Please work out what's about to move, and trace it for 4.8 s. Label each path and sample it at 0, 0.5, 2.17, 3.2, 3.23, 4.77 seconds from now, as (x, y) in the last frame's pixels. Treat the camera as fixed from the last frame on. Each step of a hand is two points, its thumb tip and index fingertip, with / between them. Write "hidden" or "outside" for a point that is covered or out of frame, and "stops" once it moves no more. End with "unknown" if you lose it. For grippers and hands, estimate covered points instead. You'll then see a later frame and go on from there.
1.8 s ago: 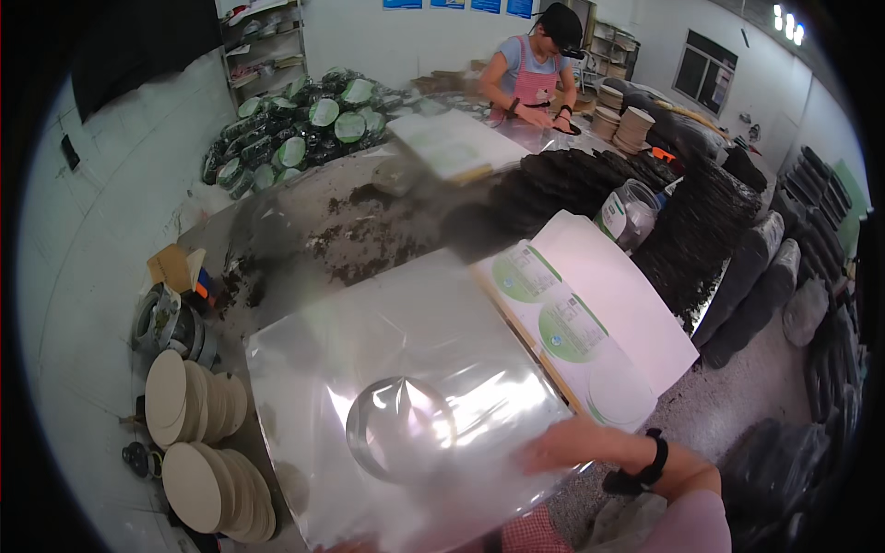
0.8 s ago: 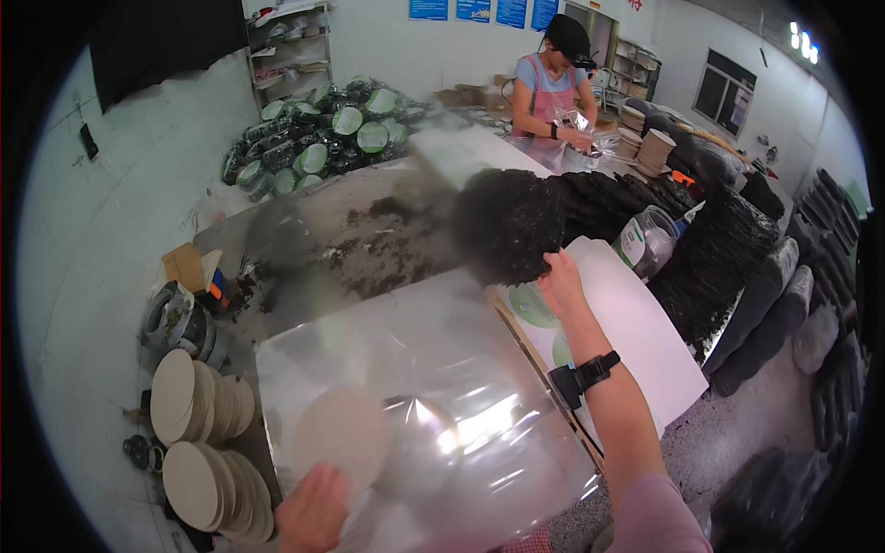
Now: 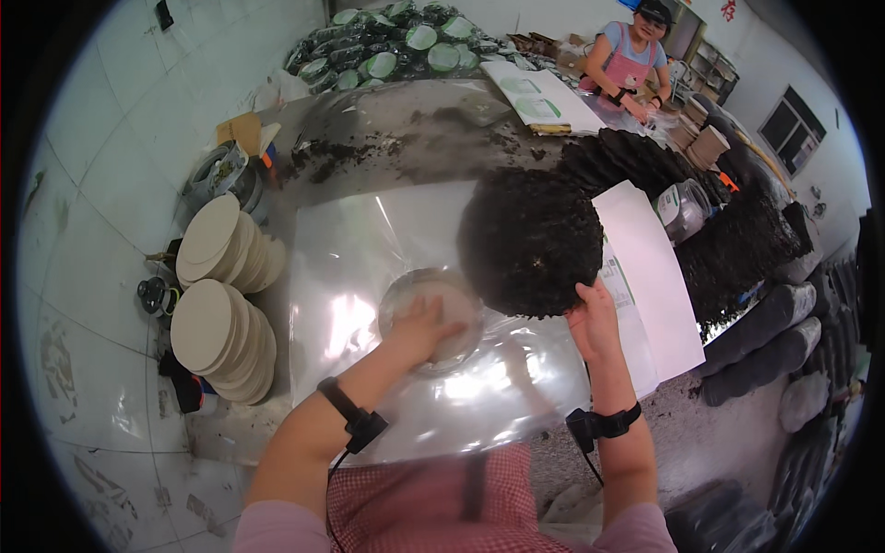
round dried seaweed cake: (531, 243) (474, 257) (531, 247) (426, 309) stops
left hand: (429, 354)/(461, 330) (463, 323)/(452, 314) (408, 307)/(416, 298) (408, 325)/(411, 315) (407, 326)/(409, 316) (385, 305)/(377, 280)
right hand: (577, 287)/(571, 263) (532, 307)/(532, 276) (547, 309)/(548, 285) (418, 330)/(419, 304) (416, 333)/(417, 306) (404, 348)/(386, 314)

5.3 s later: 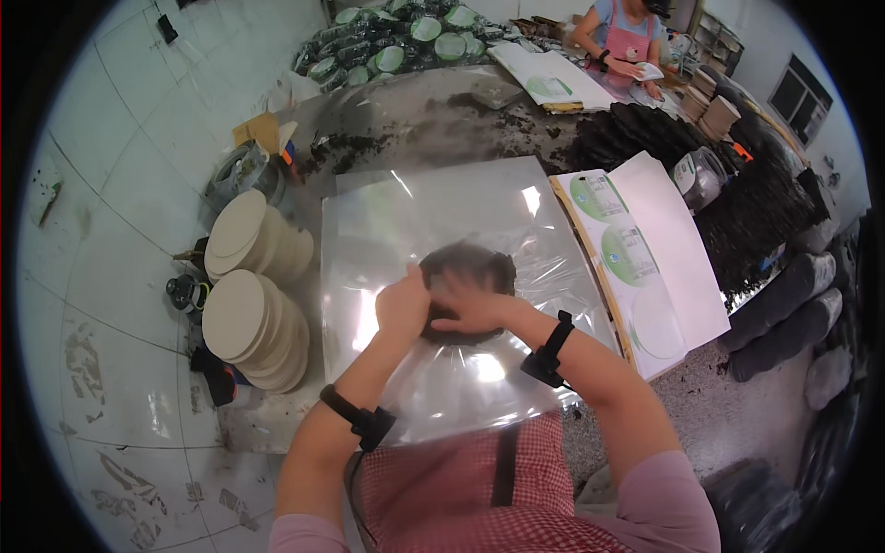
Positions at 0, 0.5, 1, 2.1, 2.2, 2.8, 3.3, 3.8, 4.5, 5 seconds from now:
clear plastic wrapping sheet: (459, 297) (459, 297) (451, 295) (469, 291) (458, 289) (464, 314) (455, 314) (446, 296) (455, 303) (465, 315)
round dried seaweed cake: (466, 292) (468, 302) (458, 292) (462, 295) (453, 292) (457, 309) (455, 309) (448, 298) (453, 302) (463, 305)
left hand: (422, 287)/(410, 276) (380, 293)/(345, 259) (380, 366)/(349, 330) (456, 325)/(452, 296) (450, 324)/(444, 297) (466, 331)/(458, 279) (471, 327)/(460, 287) (442, 308)/(415, 281) (457, 307)/(457, 284) (459, 315)/(462, 290)
right hand: (436, 328)/(427, 293) (445, 343)/(437, 307) (441, 332)/(426, 295) (509, 359)/(520, 322) (480, 331)/(486, 317) (524, 302)/(521, 304) (461, 296)/(450, 279) (451, 289)/(455, 278) (478, 307)/(460, 286) (494, 275)/(481, 257)

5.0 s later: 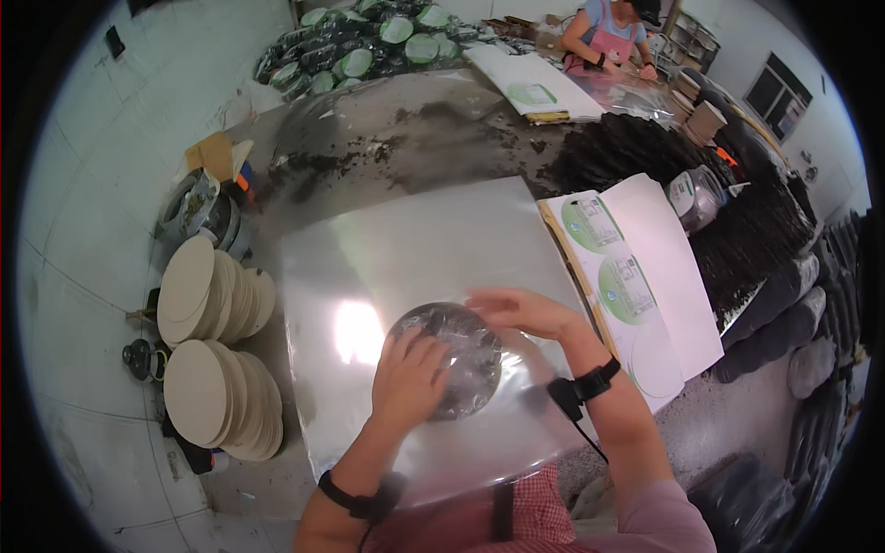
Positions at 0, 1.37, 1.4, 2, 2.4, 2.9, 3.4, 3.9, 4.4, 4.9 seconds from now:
clear plastic wrapping sheet: (445, 361) (423, 352) (426, 352) (424, 364) (437, 355) stops
round dried seaweed cake: (445, 361) (423, 352) (426, 352) (424, 364) (437, 355) stops
round green and white label: (626, 288) (626, 288) (626, 288) (607, 287) (578, 294) (417, 345) (439, 342) (439, 359) (436, 347) (434, 351)
left hand: (442, 371)/(443, 344) (436, 376)/(440, 353) (430, 380)/(432, 357) (431, 378)/(429, 353) (464, 392)/(447, 359) (475, 388)/(450, 338) (473, 384)/(453, 340) (465, 376)/(441, 338) (469, 381)/(454, 336) (449, 384)/(439, 337)
right hand: (479, 327)/(461, 301) (448, 382)/(484, 338) (449, 384)/(482, 339) (630, 272)/(633, 279) (567, 316)/(579, 310) (424, 333)/(444, 304) (451, 323)/(459, 284) (425, 376)/(413, 359) (453, 309)/(455, 282) (418, 350)/(411, 318)

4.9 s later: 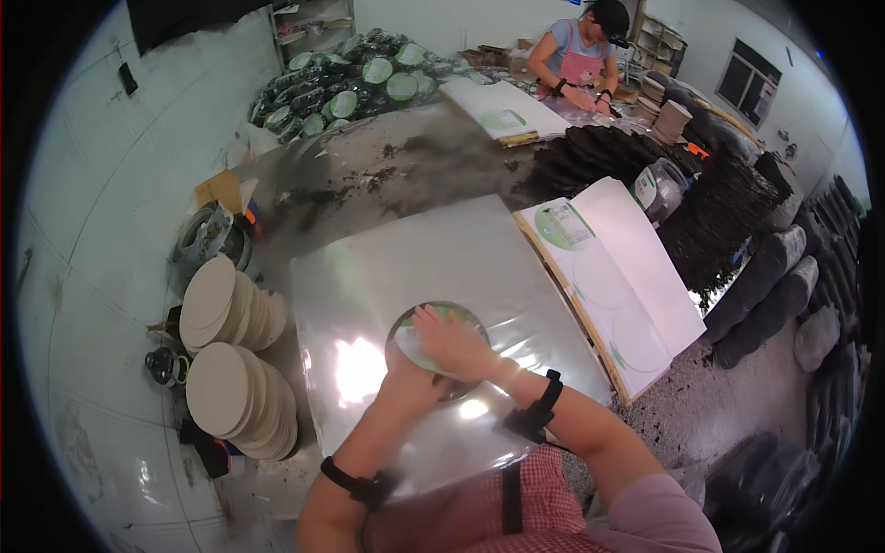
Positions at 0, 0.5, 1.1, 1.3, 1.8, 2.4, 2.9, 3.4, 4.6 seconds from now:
metal ring mold: (438, 353) (438, 353) (442, 353) (460, 352) (359, 288) (359, 288) (432, 354) (571, 376) (440, 344)
clear plastic wrapping sheet: (438, 353) (442, 350) (440, 353) (441, 353) (435, 342) outside hidden hidden hidden
round dried seaweed cake: (438, 353) (442, 350) (440, 353) (441, 353) (435, 342) outside hidden hidden hidden
clear plastic wrapping sheet: hidden hidden hidden hidden (465, 320) (465, 320) (465, 320) (428, 359) (440, 337)
left hand: (453, 374)/(441, 333) (403, 379)/(390, 350) (401, 366)/(388, 342) (394, 360)/(388, 326) (404, 342)/(391, 329) (389, 481)/(380, 455) (382, 466)/(381, 457) (379, 445)/(386, 439) (385, 468)/(391, 459)
right hand: (423, 348)/(415, 322) (423, 376)/(404, 341) (435, 397)/(412, 351) (441, 389)/(417, 346) (460, 322)/(472, 303) (374, 136)/(401, 112) (449, 407)/(459, 395) (583, 433)/(594, 417) (439, 409)/(449, 393)

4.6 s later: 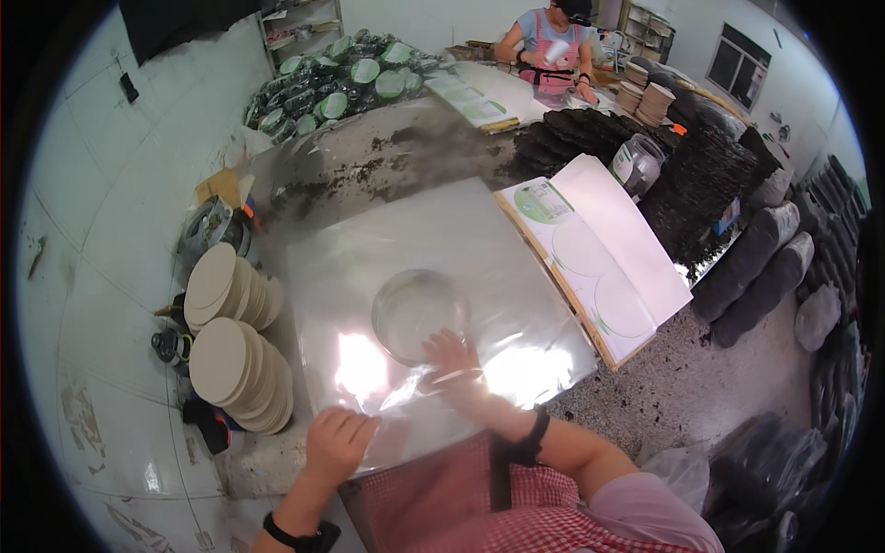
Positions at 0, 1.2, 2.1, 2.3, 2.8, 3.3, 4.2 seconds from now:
round cardboard disc: (219, 359) hidden hidden hidden hidden hidden (408, 312)
round dried seaweed cake: hidden hidden (634, 126) (635, 127) (654, 122) (637, 126) (651, 112)
left hand: (370, 432)/(375, 422) (286, 383)/(278, 366) (386, 391)/(394, 378) (386, 400)/(392, 381) (390, 386)/(397, 361) (396, 390)/(402, 363) (400, 369)/(411, 346)
right hand: (423, 378)/(432, 362) (562, 160)/(567, 144) (611, 137)/(613, 137) (611, 133)/(613, 130) (631, 119)/(629, 112) (615, 131)/(614, 127) (664, 127)/(672, 122)

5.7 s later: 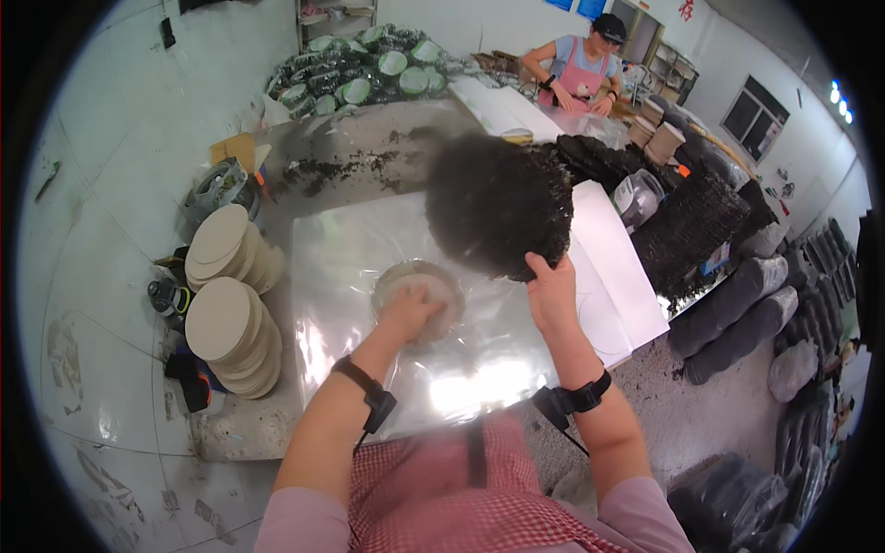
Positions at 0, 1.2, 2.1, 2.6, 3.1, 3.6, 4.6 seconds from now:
round dried seaweed cake: (499, 207) (421, 303) (419, 305) (421, 311) (415, 303) (422, 311) (419, 310)
left hand: (418, 329)/(446, 308) (394, 293)/(396, 284) (373, 301)/(379, 290) (381, 319)/(379, 307) (293, 373)/(288, 344) (424, 305)/(418, 291) (419, 315)/(419, 281)
right hand: (528, 259)/(532, 239) (461, 334)/(432, 320) (404, 326)/(393, 294) (402, 344)/(391, 317) (400, 331)/(385, 306) (423, 324)/(414, 321) (424, 323)/(423, 319)

